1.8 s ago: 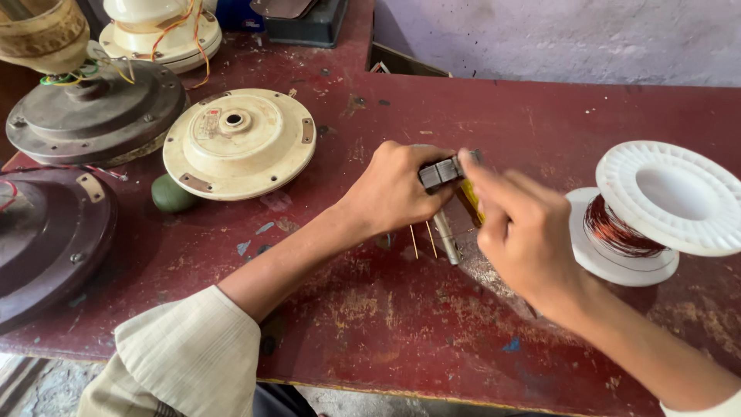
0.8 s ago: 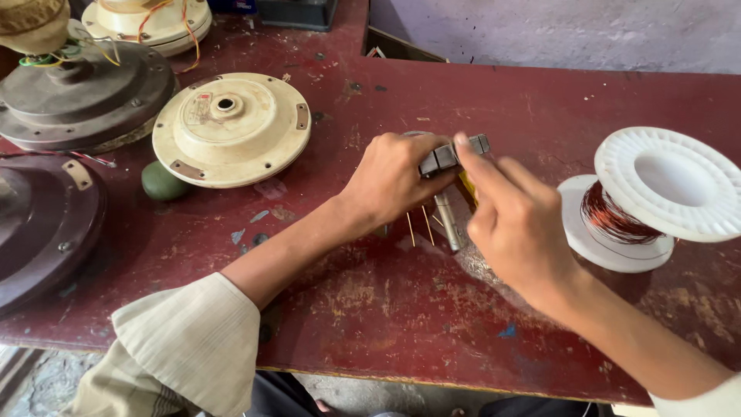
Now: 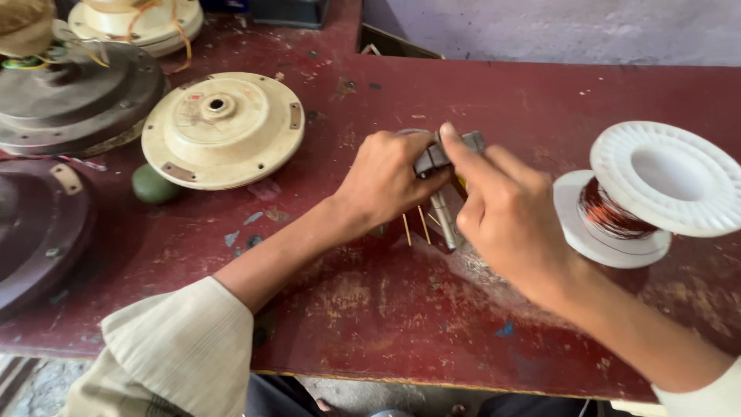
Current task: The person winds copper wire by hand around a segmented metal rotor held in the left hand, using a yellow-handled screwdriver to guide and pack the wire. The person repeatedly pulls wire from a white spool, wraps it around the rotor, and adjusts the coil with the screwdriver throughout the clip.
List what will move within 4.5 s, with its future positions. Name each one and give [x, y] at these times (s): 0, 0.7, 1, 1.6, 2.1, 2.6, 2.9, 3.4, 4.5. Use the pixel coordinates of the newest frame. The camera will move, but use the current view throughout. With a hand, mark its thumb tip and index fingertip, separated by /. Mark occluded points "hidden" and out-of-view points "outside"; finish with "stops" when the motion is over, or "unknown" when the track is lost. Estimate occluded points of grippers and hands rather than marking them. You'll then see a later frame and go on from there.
left hand: [445, 173]/[432, 163] [451, 181]/[442, 156] [451, 183]/[436, 166] [448, 181]/[430, 166] [432, 183]/[434, 140] [447, 186]/[450, 132] [444, 179]/[449, 139] [442, 181]/[446, 142] [445, 185]/[446, 145]
right hand: [483, 193]/[455, 145] [490, 203]/[459, 156] [491, 202]/[457, 152] [486, 199]/[456, 151] [494, 165]/[486, 132] [491, 192]/[462, 152] [489, 194]/[461, 150] [496, 185]/[465, 138] [494, 187]/[464, 144]

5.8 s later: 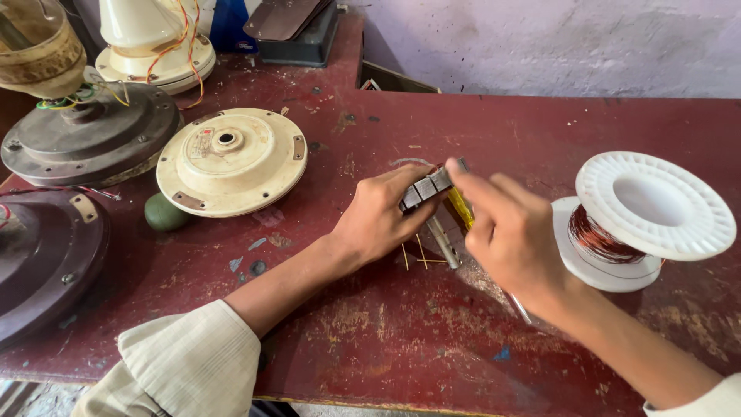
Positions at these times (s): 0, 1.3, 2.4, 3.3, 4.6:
segmented metal rotor with shaft: [428, 188] [437, 178] [444, 177] [440, 178] [441, 184]
flat grey abrasive strip: hidden [468, 156] [471, 152] [503, 138] hidden
left hand: [433, 201]/[435, 167] [424, 197]/[425, 162] [429, 199]/[418, 183] [426, 202]/[420, 163] [437, 207]/[411, 186]
right hand: [485, 200]/[456, 163] [488, 184]/[473, 151] [503, 181]/[474, 140] [517, 160]/[505, 133] [491, 204]/[463, 163]

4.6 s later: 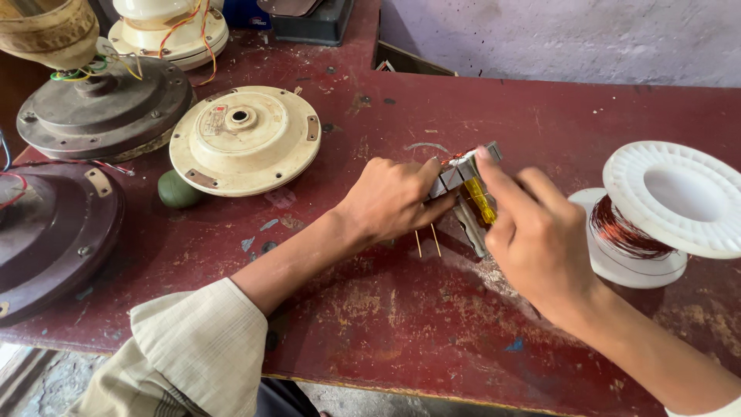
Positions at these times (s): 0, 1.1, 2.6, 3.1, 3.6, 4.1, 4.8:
loose strand of copper wire: hidden hidden hidden hidden hidden [494, 230] [516, 157]
left hand: [452, 199]/[427, 176] [447, 199]/[430, 171] [447, 192]/[429, 174] [436, 187]/[415, 166] [440, 194]/[436, 140] [444, 197]/[446, 124] [439, 198]/[423, 171]
right hand: [511, 197]/[484, 153] [510, 181]/[495, 146] [483, 218]/[469, 213] [458, 221]/[479, 215] [450, 259]/[453, 262] [534, 254]/[527, 265] [576, 158]/[585, 148]

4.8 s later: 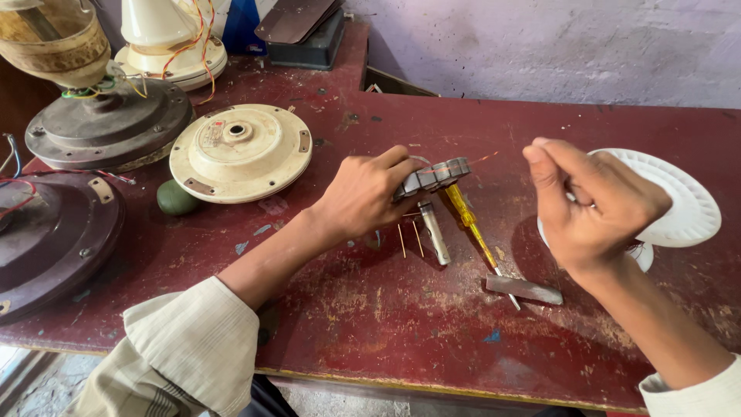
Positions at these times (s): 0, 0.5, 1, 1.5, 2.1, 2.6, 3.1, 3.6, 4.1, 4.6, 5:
segmented metal rotor with shaft: [431, 178] [436, 175] [431, 182] [430, 181] [410, 164] [392, 170] [385, 163] [387, 162] [397, 162] [393, 166] [407, 169]
loose strand of copper wire: [486, 158] [524, 123] [560, 88] [591, 125] [489, 188] [423, 228] [449, 216] [425, 345] [408, 314] [394, 281] [403, 265]
left hand: [422, 198]/[408, 174] [421, 194]/[427, 160] [402, 200]/[411, 176] [429, 202]/[416, 173] [396, 181]/[379, 168] [374, 188]/[389, 129] [395, 178]/[382, 154] [391, 173]/[388, 149] [391, 171]/[384, 149] [386, 176]/[375, 157] [390, 201]/[407, 145]
right hand: [536, 156]/[544, 149] [545, 107]/[555, 100] [586, 88]/[580, 100] [635, 137]/[635, 144] [538, 248]/[536, 265] [448, 279]/[462, 285] [496, 251]/[512, 286] [432, 370]/[475, 384] [401, 406]/[438, 394] [436, 373]/[454, 346] [550, 193]/[615, 134]

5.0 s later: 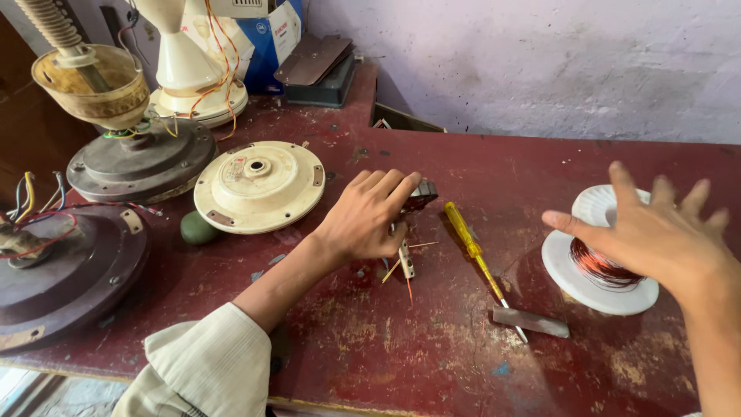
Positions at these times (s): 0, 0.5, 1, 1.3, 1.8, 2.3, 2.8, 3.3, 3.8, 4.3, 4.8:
white spool of copper wire: [616, 250] [616, 250] [614, 245] [607, 210] hidden hidden [725, 171] [732, 225] [701, 280] [686, 240] [556, 184]
loose strand of copper wire: [410, 292] [410, 292] [410, 292] [410, 292] [477, 275] [452, 287] [534, 238] [578, 381] [501, 415] [561, 391] [531, 345]
left hand: [401, 224]/[416, 173] [357, 132]/[392, 123] [373, 150]/[401, 140] [382, 155]/[405, 144] [462, 142]/[459, 99] [483, 161]/[473, 159] [515, 283]/[516, 271] [460, 167]/[466, 160] [570, 164]/[567, 203] [560, 162]/[553, 165] [442, 127]/[435, 139]
right hand: [554, 217]/[615, 161] [557, 223]/[604, 177] [557, 223]/[604, 173] [589, 193]/[630, 135] [649, 179]/[645, 92] [559, 221]/[647, 131] [638, 186]/[686, 115] [637, 171]/[571, 144] [621, 193]/[561, 183] [625, 159]/[566, 160] [577, 151]/[542, 161]

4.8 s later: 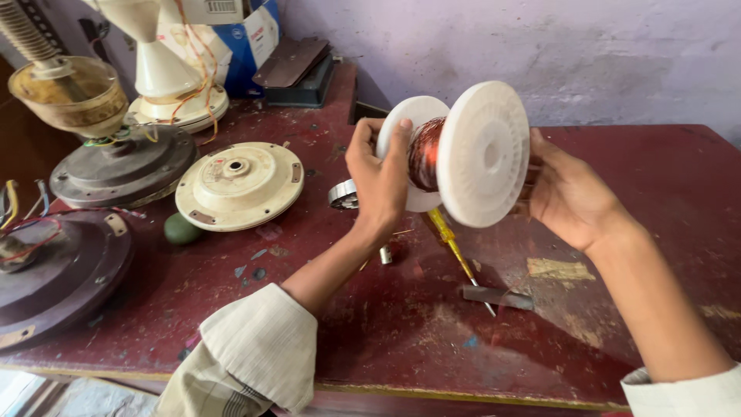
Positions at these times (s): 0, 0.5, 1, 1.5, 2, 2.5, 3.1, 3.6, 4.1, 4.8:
segmented metal rotor with shaft: [347, 195] [347, 195] [347, 195] [347, 195] [347, 195] [347, 195] [347, 195] [347, 195] [347, 195] [393, 184]
white spool of copper wire: [449, 154] [500, 181] [477, 218] [363, 127] [390, 249] [359, 149] [313, 122] [404, 179] [541, 186] [561, 204]
loose strand of copper wire: [498, 324] [493, 296] [455, 252] [422, 214] hidden hidden hidden hidden hidden hidden
left hand: [405, 121]/[401, 133] [422, 149]/[433, 142] [384, 160]/[403, 173] [265, 112]/[287, 126] [377, 155]/[392, 150] [308, 140]/[332, 146] [238, 108]/[242, 124] [362, 223]/[352, 174] [419, 171]/[427, 129] [405, 164]/[395, 177]
right hand: [534, 137]/[505, 150] [538, 156]/[518, 164] [504, 186]/[500, 210] [438, 237]/[462, 268] [553, 177]/[539, 176] [448, 213]/[436, 214] [428, 248]/[417, 259] [517, 216]/[484, 126] [550, 132]/[529, 143] [608, 176]/[597, 178]

